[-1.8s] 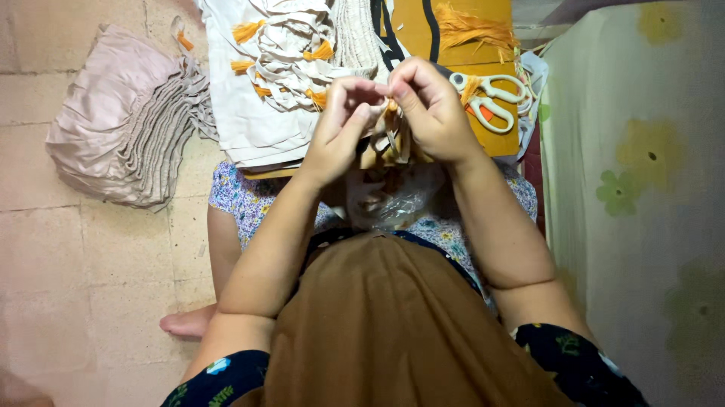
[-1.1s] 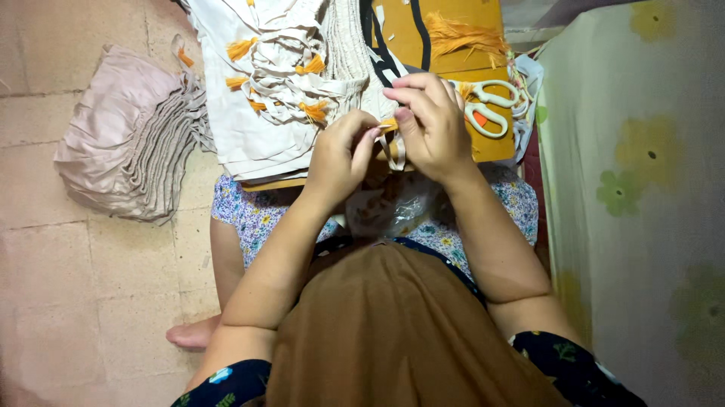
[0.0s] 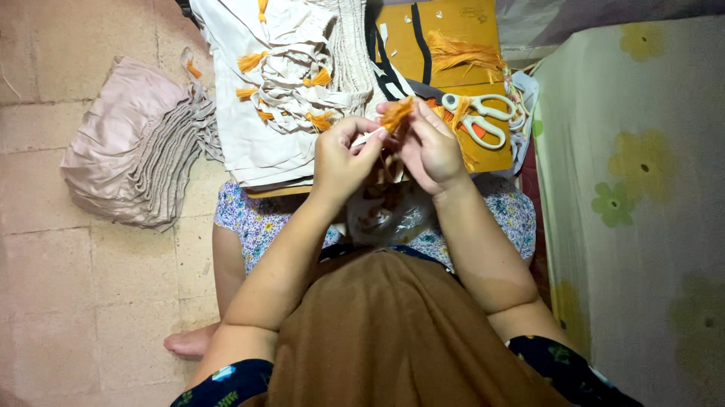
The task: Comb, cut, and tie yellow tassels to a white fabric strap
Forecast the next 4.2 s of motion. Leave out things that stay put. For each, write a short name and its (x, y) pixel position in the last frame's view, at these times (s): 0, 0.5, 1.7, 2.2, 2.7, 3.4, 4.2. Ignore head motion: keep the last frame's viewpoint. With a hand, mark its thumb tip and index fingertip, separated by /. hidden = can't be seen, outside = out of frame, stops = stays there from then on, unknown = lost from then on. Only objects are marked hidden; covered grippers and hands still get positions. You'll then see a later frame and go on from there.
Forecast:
yellow tassel: (395, 114) (400, 132) hidden (395, 138) (397, 135) (386, 139) (388, 135)
white fabric strap: (379, 147) (398, 160) (393, 163) (395, 164) (397, 165) (394, 163) (387, 167)
left hand: (387, 132)/(385, 129) (391, 140)/(394, 132) (377, 135)/(381, 139) (381, 144)/(383, 136) (379, 138)/(382, 132) (377, 141)/(379, 135) (366, 136)/(369, 146)
right hand: (413, 108)/(397, 108) (400, 110)/(397, 108) (378, 134)/(375, 128) (399, 126)/(391, 114) (389, 142)/(393, 118) (393, 138)/(389, 134) (385, 138)/(381, 141)

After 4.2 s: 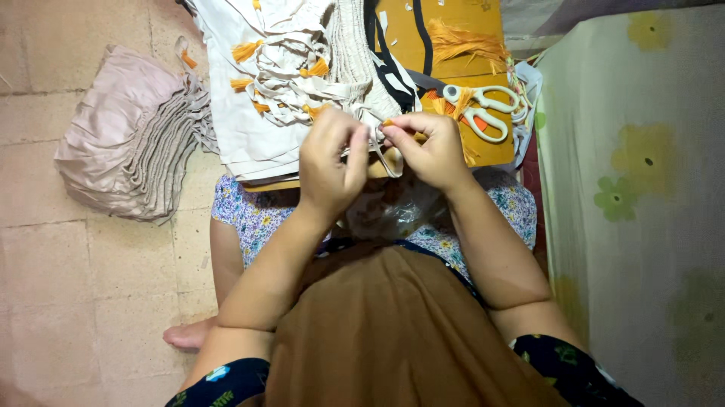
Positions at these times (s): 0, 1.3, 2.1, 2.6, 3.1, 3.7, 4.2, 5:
yellow tassel: (387, 124) hidden hidden (372, 127) (370, 120) (380, 133) (390, 144) (374, 118)
white fabric strap: (386, 158) (393, 151) (390, 160) (389, 156) (389, 155) (398, 153) (398, 161) (382, 140)
left hand: (365, 125)/(368, 136) (369, 123)/(384, 137) (369, 136)/(374, 147) (367, 129)/(364, 144) (362, 124)/(368, 136) (375, 128)/(375, 140) (382, 145)/(377, 157) (365, 119)/(372, 125)
right hand: (385, 128)/(381, 131) (369, 123)/(371, 108) (377, 138)/(380, 132) (414, 109)/(411, 96) (432, 133)/(428, 128) (389, 110)/(394, 119) (385, 125)/(390, 129) (373, 142)/(390, 124)

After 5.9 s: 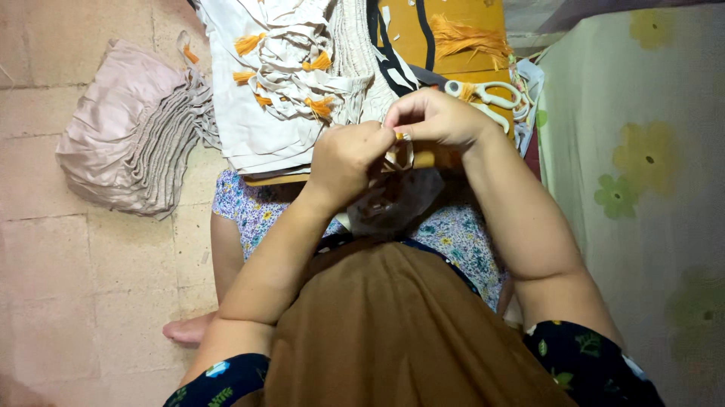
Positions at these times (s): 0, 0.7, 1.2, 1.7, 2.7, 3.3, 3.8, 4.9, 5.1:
yellow tassel: (399, 136) (369, 109) (372, 113) (390, 130) (372, 110) (369, 110) (373, 110) hidden hidden
white fabric strap: (403, 156) (376, 130) (377, 135) (397, 155) (379, 135) (381, 135) (383, 138) (383, 143) (390, 146)
left hand: (393, 147)/(390, 145) (361, 115)/(369, 113) (364, 114)/(371, 121) (379, 132)/(378, 139) (364, 115)/(370, 119) (383, 130)/(359, 113) (365, 117)/(364, 118) (376, 117)/(376, 114) (380, 126)/(382, 122)
right hand: (387, 138)/(389, 141) (381, 124)/(383, 114) (377, 127)/(380, 119) (397, 117)/(394, 115) (381, 123)/(381, 120) (382, 108)/(383, 105) (380, 108)/(384, 107) (386, 115)/(387, 115) (385, 115)/(387, 112)

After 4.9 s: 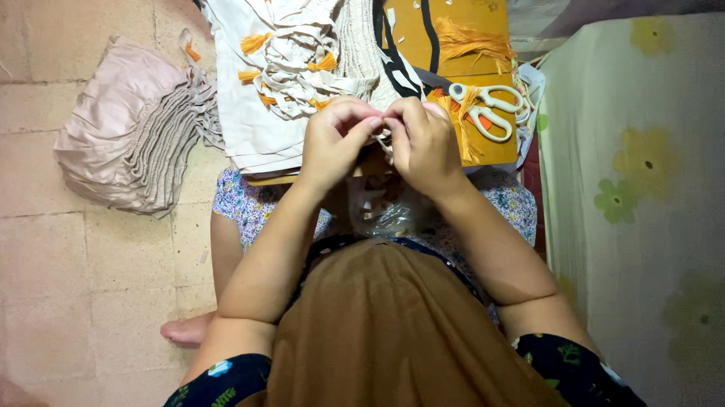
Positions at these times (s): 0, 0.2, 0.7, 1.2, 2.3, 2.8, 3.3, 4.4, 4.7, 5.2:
yellow tassel: hidden hidden (384, 138) hidden (379, 147) (381, 145) (389, 126) (388, 109) (389, 121) (391, 120)
white fabric strap: (386, 145) (393, 147) (390, 156) (386, 161) (382, 165) (382, 162) (393, 150) (387, 148) (389, 146) (380, 152)
left hand: (380, 119)/(379, 115) (383, 127)/(385, 124) (386, 128)/(387, 126) (382, 130)/(377, 131) (378, 136)/(379, 141) (383, 134)/(385, 139) (379, 119)/(378, 122) (384, 124)/(386, 121) (384, 125)/(384, 124) (381, 127)/(384, 132)
right hand: (389, 117)/(390, 117) (389, 117)/(391, 113) (385, 128)/(391, 129) (387, 133)/(392, 134) (381, 137)/(385, 139) (386, 130)/(391, 131) (400, 114)/(398, 113) (393, 125)/(392, 131) (396, 117)/(395, 118) (386, 130)/(392, 131)

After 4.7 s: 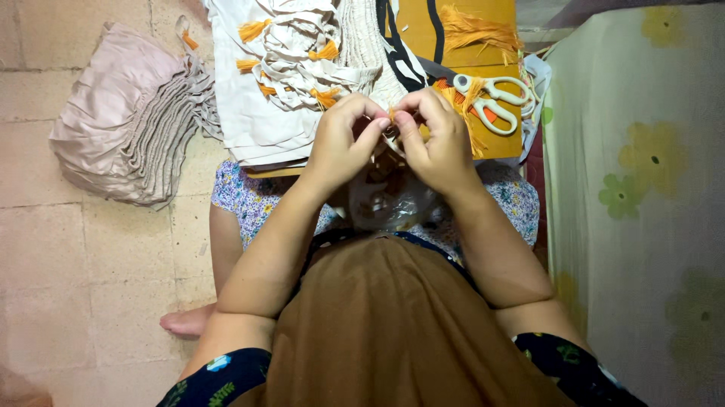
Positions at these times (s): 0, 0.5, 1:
yellow tassel: (392, 114) (394, 114) (387, 131)
white fabric strap: (392, 140) (383, 146) (379, 151)
right hand: (400, 110)/(399, 111) (389, 123)/(395, 125) (395, 118)/(393, 118)

